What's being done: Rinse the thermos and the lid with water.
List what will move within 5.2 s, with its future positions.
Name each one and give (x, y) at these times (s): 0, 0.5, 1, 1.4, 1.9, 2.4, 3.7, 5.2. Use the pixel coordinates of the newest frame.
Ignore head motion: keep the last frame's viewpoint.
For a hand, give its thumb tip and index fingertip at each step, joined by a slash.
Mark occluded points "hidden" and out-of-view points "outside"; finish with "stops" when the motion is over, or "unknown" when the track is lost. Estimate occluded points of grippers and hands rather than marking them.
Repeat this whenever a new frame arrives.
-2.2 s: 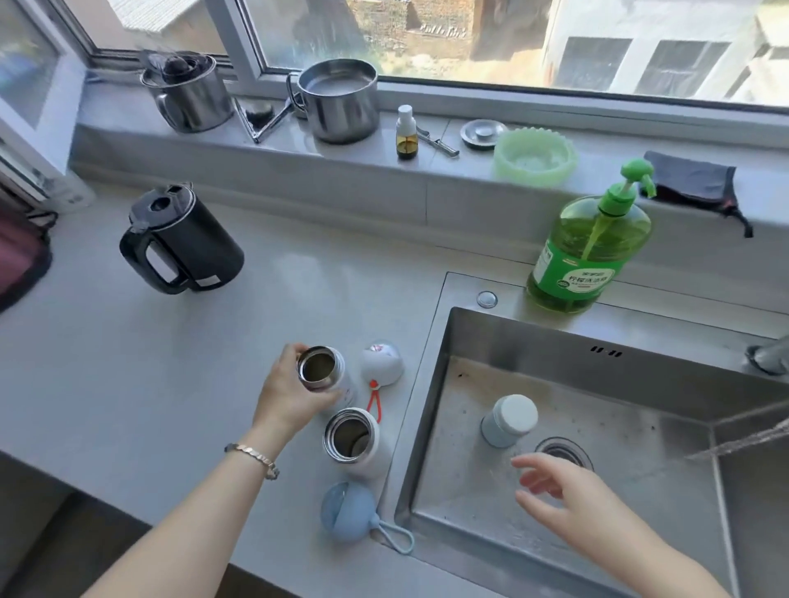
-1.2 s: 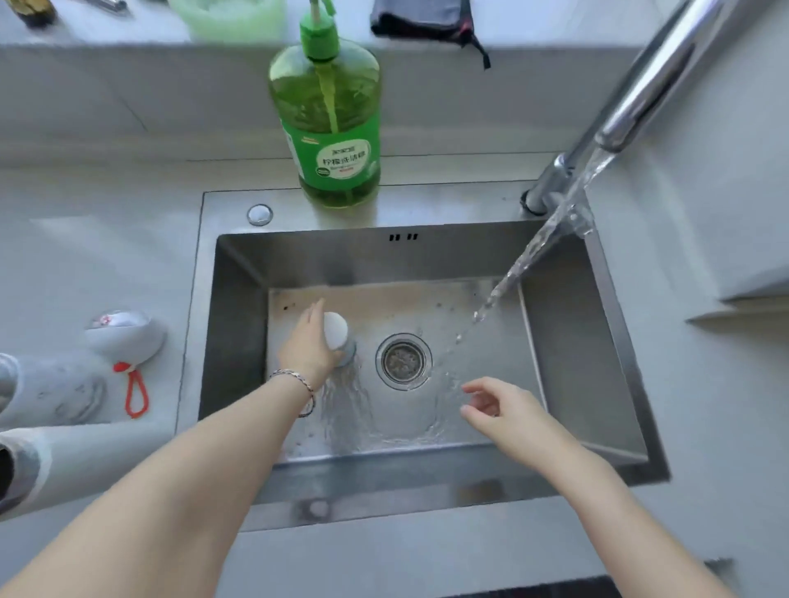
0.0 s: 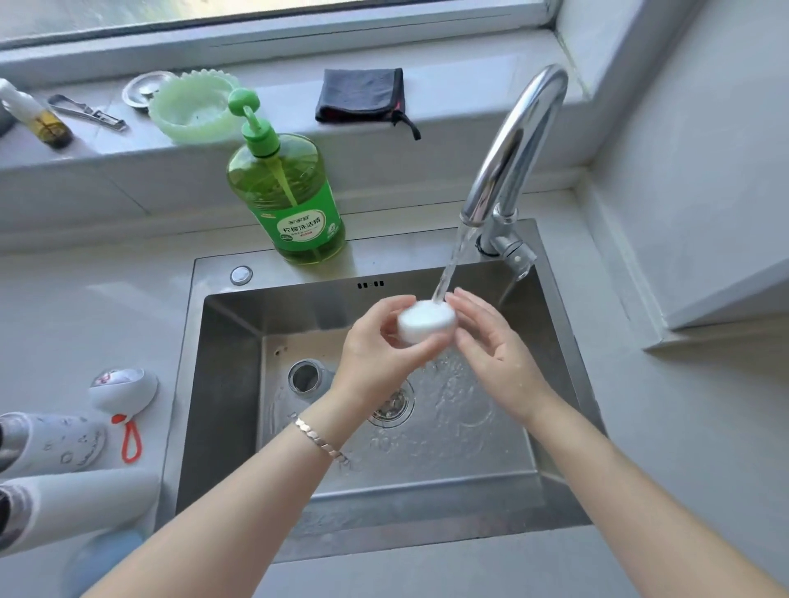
round white thermos lid: (427, 322) (426, 330) (413, 322) (430, 322) (415, 316) (424, 314) (11, 566) hidden
left hand: (447, 335)/(422, 302) (402, 308)/(420, 337) (386, 305)/(412, 318) (408, 299)/(426, 318) (411, 338)/(403, 295) (418, 293)/(441, 322) (58, 546)/(2, 555) (321, 394)/(310, 381)
right hand: (449, 327)/(438, 294) (445, 310)/(423, 326) (432, 304)/(415, 301) (451, 304)/(431, 308) (412, 348)/(429, 284) (440, 337)/(457, 278) (289, 519)/(270, 517) (429, 481)/(421, 468)

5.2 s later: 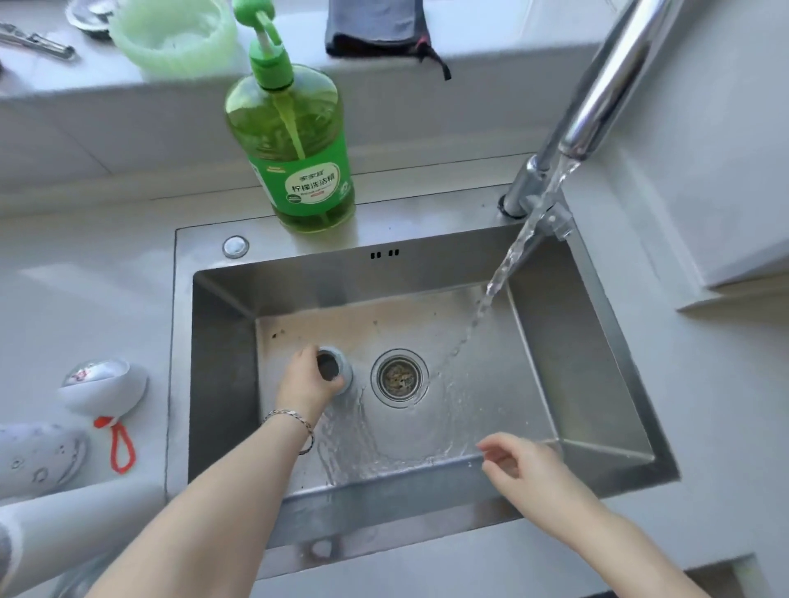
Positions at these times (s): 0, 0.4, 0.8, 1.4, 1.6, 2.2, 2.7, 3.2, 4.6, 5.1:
light blue patterned thermos: (333, 370) (440, 358) (506, 320) (451, 311) (421, 315) (441, 308) (523, 299) (426, 287) (490, 338) (552, 372)
left hand: (340, 376)/(325, 362) (410, 353)/(405, 333) (469, 308)/(461, 304) (389, 296)/(394, 292) (367, 318)/(380, 312) (384, 314)/(401, 338) (474, 265)/(469, 263) (357, 280)/(391, 323) (388, 389)/(380, 373) (401, 401)/(396, 385)
right hand: (483, 460)/(469, 447) (512, 372)/(505, 356) (557, 284)/(533, 289) (512, 270)/(499, 272) (468, 268)/(463, 258) (481, 259)/(481, 262) (595, 251)/(556, 280) (474, 235)/(470, 265) (470, 353)/(488, 294) (540, 404)/(534, 353)

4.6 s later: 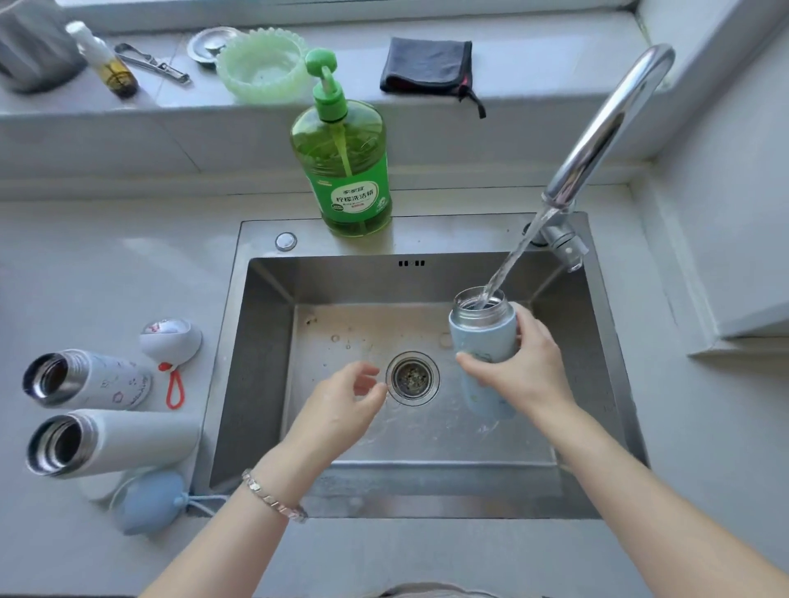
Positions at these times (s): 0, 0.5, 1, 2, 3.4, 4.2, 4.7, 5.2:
light blue patterned thermos: (485, 351) (541, 393) (499, 369) (490, 326) (488, 383) (541, 401) (490, 349) (486, 336)
left hand: (384, 378)/(381, 364) (393, 390)/(394, 377) (387, 391)/(387, 379) (513, 333)/(497, 282) (410, 319)/(436, 325) (476, 385)/(462, 394) (521, 341)/(475, 307) (526, 340)/(494, 284)
right hand: (458, 359)/(484, 311) (518, 416)/(523, 371) (474, 395)/(488, 336) (513, 348)/(495, 350) (534, 374)/(540, 348) (574, 372)/(590, 355) (472, 405)/(500, 357) (557, 327)/(582, 290)

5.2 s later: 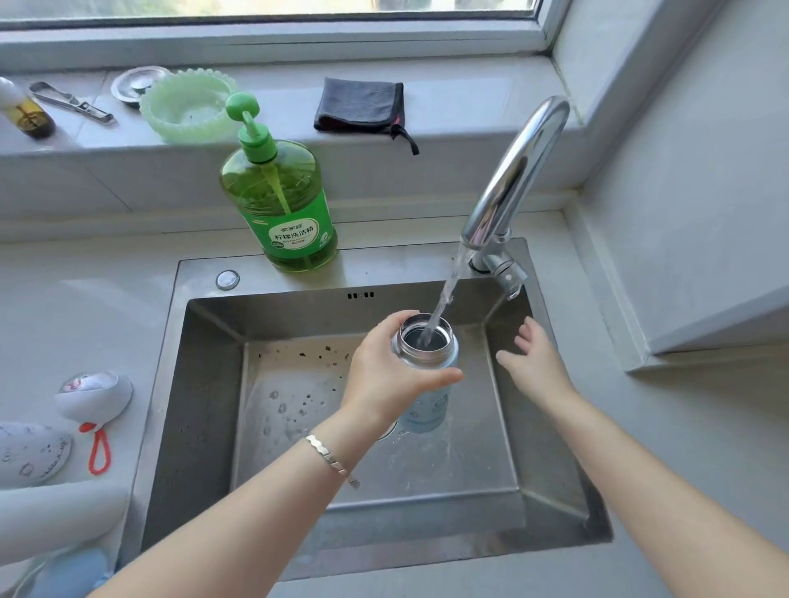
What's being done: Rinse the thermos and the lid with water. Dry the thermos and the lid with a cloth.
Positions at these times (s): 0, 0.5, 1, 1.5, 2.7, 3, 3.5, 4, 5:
light blue patterned thermos: (425, 374) (418, 363) (444, 385) (483, 442) (451, 481) (445, 475) (365, 375) (297, 275) (302, 438)
dark gray cloth: (360, 106) (360, 106) (360, 106) (360, 106) (360, 106) (360, 106) (360, 106) (354, 102) (290, 434)
left hand: (463, 375)/(430, 319) (454, 380)/(424, 316) (474, 411)/(442, 329) (325, 480)/(328, 464) (254, 467)/(268, 455) (296, 459)/(300, 446) (308, 331)/(321, 357) (257, 228)/(252, 260) (237, 387)/(251, 434)
right hand: (500, 354)/(523, 316) (493, 317)/(503, 281) (413, 439)/(439, 355) (463, 489)/(478, 405) (435, 523)/(434, 443) (428, 515)/(429, 450) (341, 424)/(322, 346) (357, 140)/(355, 102) (231, 555)/(251, 421)

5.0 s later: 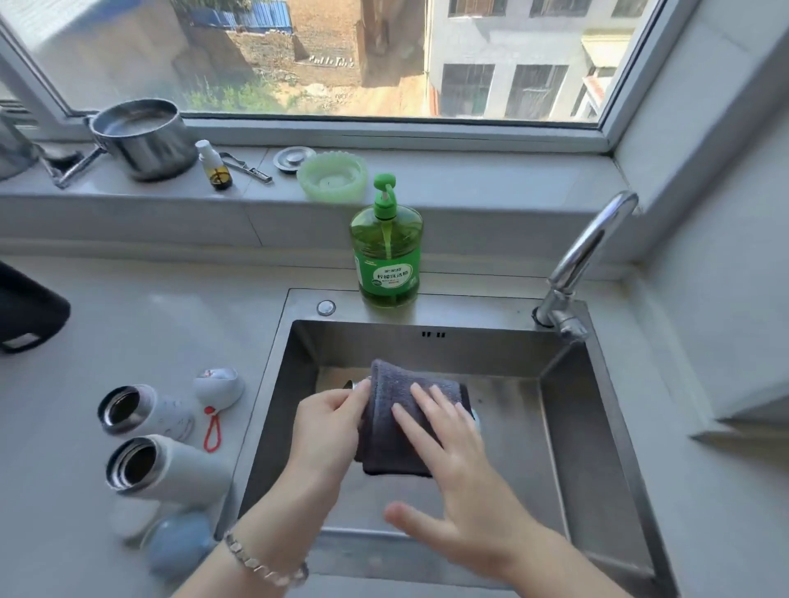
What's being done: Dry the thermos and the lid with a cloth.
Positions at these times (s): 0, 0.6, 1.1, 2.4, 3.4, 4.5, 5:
light blue patterned thermos: (417, 425) (393, 475) (233, 440) (274, 423) (307, 494) (303, 435) (268, 422)
dark gray cloth: (411, 419) (445, 465) (266, 446) (319, 436) (299, 441) (374, 421) (375, 470)
left hand: (372, 378)/(378, 417) (339, 437)/(356, 474) (190, 394)/(204, 429) (221, 383)/(227, 416) (226, 462)/(231, 483) (239, 418)/(253, 432) (235, 390)/(209, 431)
right hand: (386, 487)/(386, 403) (417, 496)/(403, 423) (239, 509)/(217, 385) (306, 469)/(303, 375) (256, 528)/(251, 403) (351, 411)/(359, 394) (369, 464)/(346, 452)

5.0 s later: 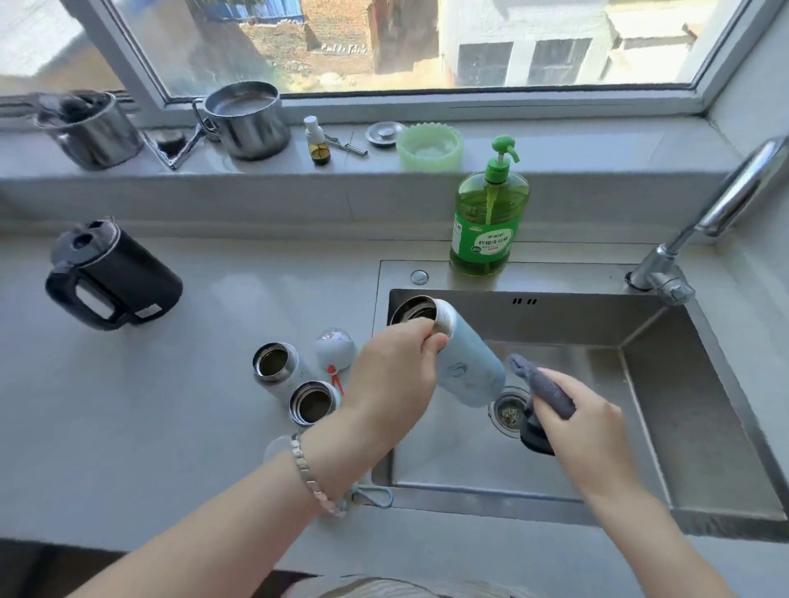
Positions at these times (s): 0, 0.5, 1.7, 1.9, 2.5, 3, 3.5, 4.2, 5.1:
light blue patterned thermos: (456, 353) (172, 309) (190, 314) stops
dark gray cloth: (541, 401) (404, 339) (428, 432) (453, 435) (525, 421) (519, 429) (431, 367) (417, 400) (393, 385)
tall plain white thermos: (320, 409) (320, 409) (316, 409) (316, 407) (466, 293) (455, 283) (401, 384) (381, 395) (361, 391)
left hand: (434, 322)/(424, 355) (154, 311)/(160, 323) (293, 420)/(307, 428) (315, 399)/(314, 408) (417, 331)/(434, 330) (404, 319)/(423, 321) (372, 352)/(382, 364) (340, 359)/(346, 373) (323, 357)/(338, 385)
right hand: (536, 395)/(518, 382) (395, 329)/(386, 337) (422, 412)/(415, 425) (447, 419)/(442, 423) (518, 399)/(512, 409) (514, 407)/(506, 414) (418, 365)/(429, 338) (390, 440)/(418, 363) (353, 392)/(365, 356)

